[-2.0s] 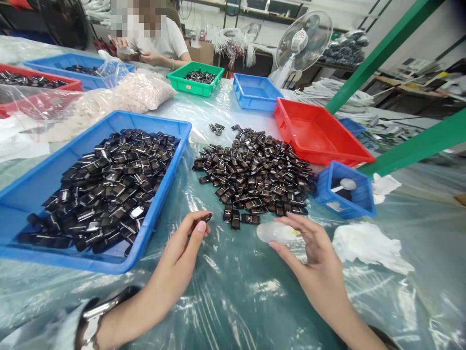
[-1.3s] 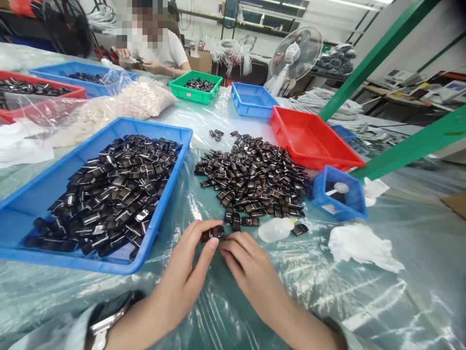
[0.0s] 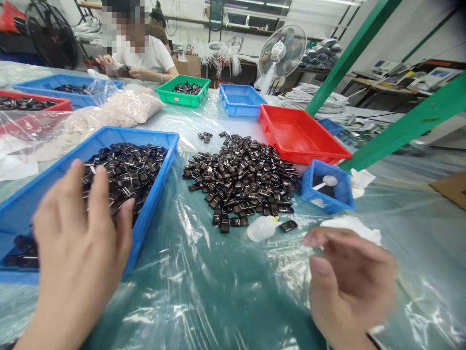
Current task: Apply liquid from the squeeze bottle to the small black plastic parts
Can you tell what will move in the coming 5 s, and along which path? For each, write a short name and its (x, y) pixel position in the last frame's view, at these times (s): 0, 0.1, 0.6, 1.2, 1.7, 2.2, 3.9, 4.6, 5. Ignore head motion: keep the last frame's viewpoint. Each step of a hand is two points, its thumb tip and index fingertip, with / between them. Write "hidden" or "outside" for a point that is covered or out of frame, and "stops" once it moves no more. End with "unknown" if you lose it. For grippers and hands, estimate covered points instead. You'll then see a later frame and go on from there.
translucent squeeze bottle with yellow nozzle: (262, 228) (262, 228) (257, 235) (255, 237) (277, 255) (277, 278) hidden (280, 278) (283, 279)
small black plastic part: (216, 218) (216, 218) (206, 225) (210, 250) (212, 245) (205, 245) (211, 268) (215, 257) (214, 256)
left hand: (143, 213)/(136, 170) (169, 226)/(178, 191) (210, 227)/(218, 225) (219, 245)/(216, 253) (210, 246)/(222, 245) (206, 249)/(218, 241) (217, 282)/(227, 256) (212, 257)/(228, 251) (214, 261)/(225, 246)
right hand: (298, 248)/(317, 234) (281, 238)/(302, 214) (253, 242)/(256, 227) (250, 247)/(254, 229) (271, 258)/(260, 241) (266, 277)/(259, 258) unknown

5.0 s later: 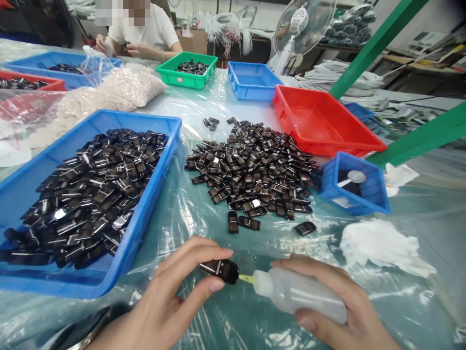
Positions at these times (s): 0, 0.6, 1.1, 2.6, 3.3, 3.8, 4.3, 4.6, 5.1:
translucent squeeze bottle with yellow nozzle: (301, 294) (300, 294) (293, 256) (280, 231) (280, 231) (276, 232) (282, 229) (282, 244) (295, 269)
small black plastic part: (220, 269) (219, 271) (187, 226) (216, 271) hidden hidden hidden hidden hidden
small black plastic part: (233, 222) (233, 222) (233, 222) (233, 222) (233, 222) (233, 222) (225, 244) (211, 254) (218, 246)
left hand: (219, 273)/(233, 256) (220, 276)/(231, 259) (188, 231)/(195, 219) (218, 275)/(233, 261) unknown
right hand: (289, 307)/(277, 266) (290, 305)/(278, 265) (287, 259)/(278, 233) (240, 263)/(240, 272) unknown

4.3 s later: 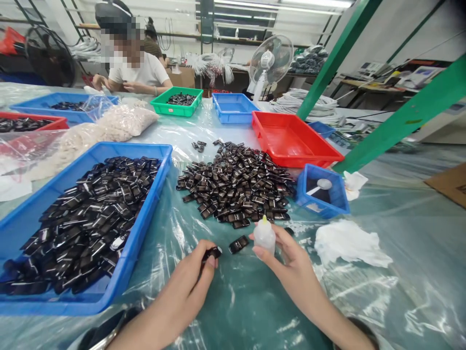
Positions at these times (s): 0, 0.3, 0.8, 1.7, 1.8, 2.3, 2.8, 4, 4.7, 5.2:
translucent squeeze bottle with yellow nozzle: (264, 237) (264, 250) (272, 270) (276, 285) (276, 286) (277, 287) (276, 284) (275, 280) (262, 238) (262, 238)
small black plastic part: (212, 254) (200, 265) (204, 255) (210, 275) (210, 275) (210, 277) (212, 273) (211, 272) (191, 239) (201, 251)
left hand: (214, 254)/(220, 265) (214, 258)/(203, 277) (201, 255)/(217, 251) (206, 279)/(220, 264) (207, 281)/(220, 264) (207, 282)/(220, 267) (209, 279)/(223, 258) (208, 278)/(221, 259) (191, 241)/(200, 233) (201, 249)/(212, 248)
right hand: (254, 244)/(255, 228) (252, 257)/(249, 236) (254, 279)/(255, 251) (260, 303)/(253, 260) (261, 302)/(253, 260) (261, 304)/(253, 262) (260, 302)/(255, 260) (262, 299)/(255, 260) (264, 252)/(276, 237) (221, 263)/(212, 272)

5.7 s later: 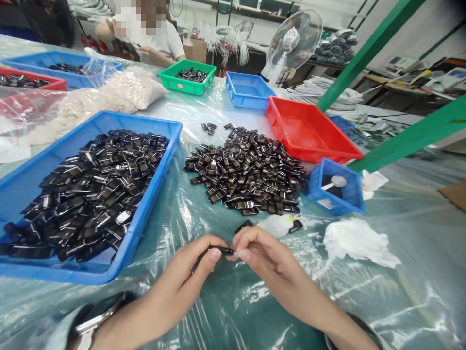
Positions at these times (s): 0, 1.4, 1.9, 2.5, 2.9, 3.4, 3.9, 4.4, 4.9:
translucent squeeze bottle with yellow nozzle: (275, 226) (275, 226) (273, 229) (278, 253) (282, 278) (282, 281) (284, 285) stops
small black plastic part: (244, 226) (244, 226) (235, 229) (214, 247) (212, 245) (215, 251) (219, 266) (218, 264) (218, 262)
left hand: (220, 247)/(232, 256) (169, 222)/(187, 187) (234, 235)/(247, 234) (223, 247)/(218, 255) (211, 249)/(221, 242) (219, 261)/(228, 251) (225, 281)/(233, 266) (225, 280)/(235, 258) (228, 275)/(236, 250)
right hand: (239, 249)/(237, 254) (299, 235)/(326, 210) (267, 237)/(275, 221) (269, 258)/(265, 234) (269, 289)/(265, 252) (266, 299)/(260, 256) (270, 299)/(258, 259) stops

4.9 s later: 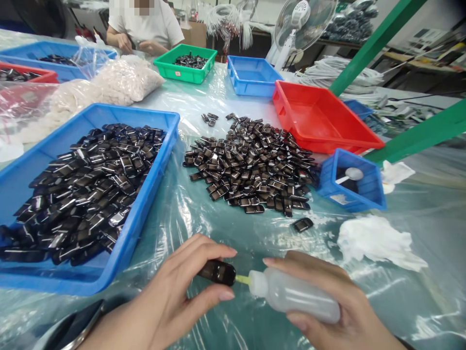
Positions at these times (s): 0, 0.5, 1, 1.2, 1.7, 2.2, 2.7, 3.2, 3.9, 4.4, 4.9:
translucent squeeze bottle with yellow nozzle: (296, 295) (296, 294) (296, 289) (297, 290) (303, 295) (303, 297) (302, 296) (300, 295) (293, 250) (274, 230) (274, 230)
small black plastic part: (218, 272) (219, 272) (224, 264) (221, 266) (227, 280) (228, 283) (228, 284) (226, 283) (214, 252) (190, 218) (200, 239)
left hand: (230, 285)/(239, 257) (231, 285)/(237, 263) (213, 266)/(237, 253) (211, 272)/(236, 250) (215, 285)/(240, 264) (216, 289)/(241, 264) (217, 290)/(239, 264) (216, 290)/(240, 264) (207, 257)/(225, 241) (191, 221)/(202, 210) (201, 243)/(211, 227)
right hand: (279, 306)/(264, 264) (279, 307)/(265, 264) (282, 301)/(269, 259) (282, 308)/(267, 260) (286, 319)/(271, 265) (288, 324)/(271, 268) (289, 319)/(269, 267) (289, 314)/(269, 265) (292, 258)/(283, 226) (282, 258)/(283, 256) (223, 241)/(218, 248)

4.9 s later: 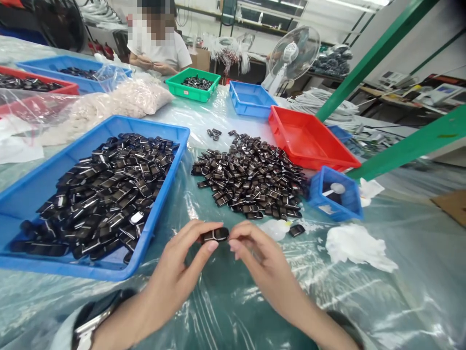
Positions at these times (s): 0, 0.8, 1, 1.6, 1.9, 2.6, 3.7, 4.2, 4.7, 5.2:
translucent squeeze bottle with yellow nozzle: (275, 228) (275, 228) (275, 228) (269, 236) (269, 237) (302, 271) (293, 273) stops
small black plastic part: hidden hidden hidden (227, 208) (217, 242) (221, 248) (230, 268) stops
left hand: (214, 239)/(223, 226) (204, 259)/(229, 237) (167, 218)/(173, 177) (226, 214)/(229, 209) (230, 234)/(221, 252) (231, 254)/(239, 238) (239, 280)/(245, 247) (240, 280)/(244, 253) (240, 281)/(244, 258) (236, 278)/(237, 266)
right hand: (232, 238)/(228, 244) (256, 285)/(252, 273) unknown

